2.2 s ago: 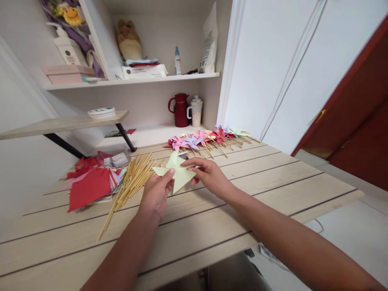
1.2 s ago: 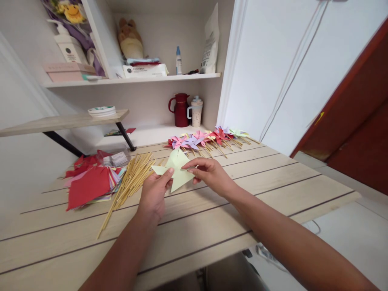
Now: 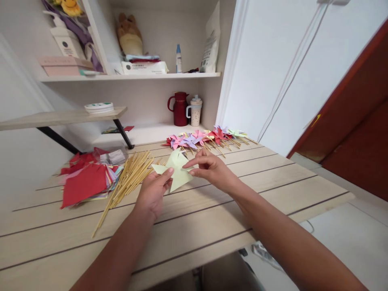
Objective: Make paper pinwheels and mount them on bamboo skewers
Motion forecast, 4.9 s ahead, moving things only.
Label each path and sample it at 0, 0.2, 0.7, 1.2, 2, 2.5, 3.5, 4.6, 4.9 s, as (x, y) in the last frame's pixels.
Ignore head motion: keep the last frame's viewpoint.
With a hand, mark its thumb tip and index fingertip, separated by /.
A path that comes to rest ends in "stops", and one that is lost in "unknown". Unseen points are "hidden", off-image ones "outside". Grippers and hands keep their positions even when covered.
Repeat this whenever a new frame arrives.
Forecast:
light green paper pinwheel: (176, 169) (177, 169) (178, 169) (178, 170) (177, 168) (182, 173) (186, 162) (172, 166) (165, 165)
left hand: (177, 168)/(173, 168) (180, 169)/(175, 169) (182, 171)/(178, 171) (183, 171)/(179, 172) (180, 170)/(177, 170) (180, 172)/(181, 175) (189, 172)/(181, 160) (171, 168)/(167, 165) (163, 167)/(159, 166)
right hand: (188, 172)/(184, 167) (187, 175)/(183, 171) (183, 175)/(184, 175) (186, 174)/(187, 177) (185, 171)/(188, 171) (183, 176)/(181, 160) (187, 165)/(185, 162) (186, 163)/(184, 154) (184, 177)/(179, 156)

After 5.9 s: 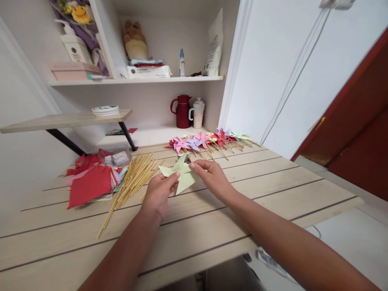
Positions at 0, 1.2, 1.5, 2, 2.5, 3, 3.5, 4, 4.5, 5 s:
light green paper pinwheel: (181, 172) (179, 172) (186, 177) (172, 168) (169, 167) (173, 167) (174, 166) (170, 165) (169, 167) (169, 169)
left hand: (184, 173)/(179, 172) (183, 173)/(180, 173) (190, 178)/(187, 176) (170, 169)/(167, 167) (169, 168)/(166, 167) (176, 168)/(172, 169) (175, 170)/(172, 169) (166, 169)/(165, 166) (167, 171)/(165, 167) (166, 171)/(164, 170)
right hand: (190, 164)/(190, 175) (182, 179)/(185, 155) (191, 161)/(195, 166) (192, 164)/(192, 152) (183, 178)/(178, 171) (178, 182)/(177, 183) (181, 174)/(182, 178) (201, 158)/(201, 148) (189, 169)/(192, 160) (195, 164)/(190, 164)

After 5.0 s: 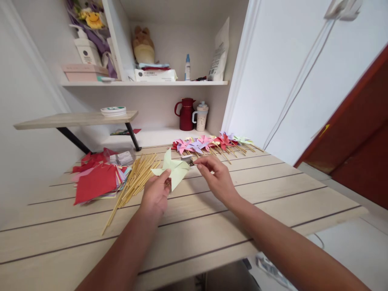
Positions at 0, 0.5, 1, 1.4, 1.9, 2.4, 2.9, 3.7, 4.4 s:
light green paper pinwheel: (173, 170) (182, 172) (184, 174) stops
left hand: (170, 172)/(168, 170) (180, 174)/(179, 170) (183, 173)/(181, 171) (186, 175)/(185, 171) (186, 175)/(185, 172) (185, 175)/(184, 171) (187, 177)/(186, 172) (190, 176)/(187, 174) (192, 176)/(188, 177)
right hand: (199, 166)/(194, 166) (195, 171)/(194, 174) (195, 178)/(192, 174) (192, 184)/(188, 176) (191, 180)/(192, 182) (197, 177)/(196, 175) (200, 177)/(193, 177) (193, 180)/(194, 180) (191, 180)/(198, 183)

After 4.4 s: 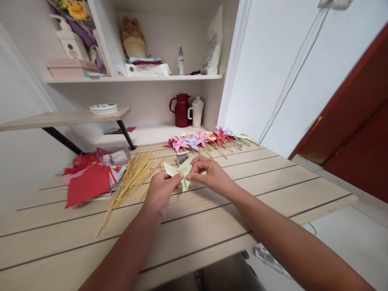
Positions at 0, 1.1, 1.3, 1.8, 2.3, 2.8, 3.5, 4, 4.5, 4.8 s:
light green paper pinwheel: (182, 171) (182, 171) (181, 169) (183, 172) (183, 172) (185, 170) (186, 164) (185, 166) (184, 166) (182, 167)
left hand: (187, 174)/(183, 174) (187, 173)/(183, 174) (185, 171)/(182, 172) (188, 174)/(185, 173) (188, 173)/(185, 173) (189, 172)/(187, 169) (191, 172)/(187, 165) (190, 172)/(187, 165) (189, 170)/(186, 166) (186, 170)/(184, 167)
right hand: (186, 177)/(193, 180) (184, 174)/(192, 176) (192, 162)/(192, 152) (186, 173)/(193, 174) (185, 175)/(192, 175) (187, 172)/(195, 175) (190, 167)/(194, 170) stops

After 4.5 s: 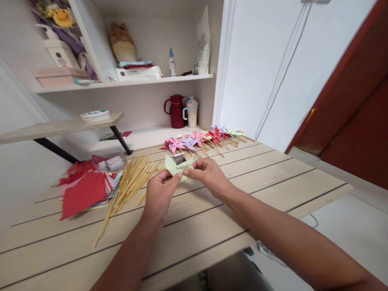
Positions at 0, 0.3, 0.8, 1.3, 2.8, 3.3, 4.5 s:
light green paper pinwheel: (179, 169) (178, 169) (178, 169) (180, 169) (156, 165) (152, 165) (160, 152)
left hand: (184, 172)/(182, 169) (181, 172)/(179, 169) (181, 173)/(179, 170) (185, 174)/(182, 174) (156, 165)/(155, 165) (152, 166)/(152, 166) (162, 155)/(160, 155)
right hand: (182, 172)/(189, 174) (182, 170)/(188, 174) (181, 176)/(184, 171) (182, 173)/(183, 172) (185, 158)/(183, 160) (180, 163)/(181, 166) (181, 161)/(178, 163)

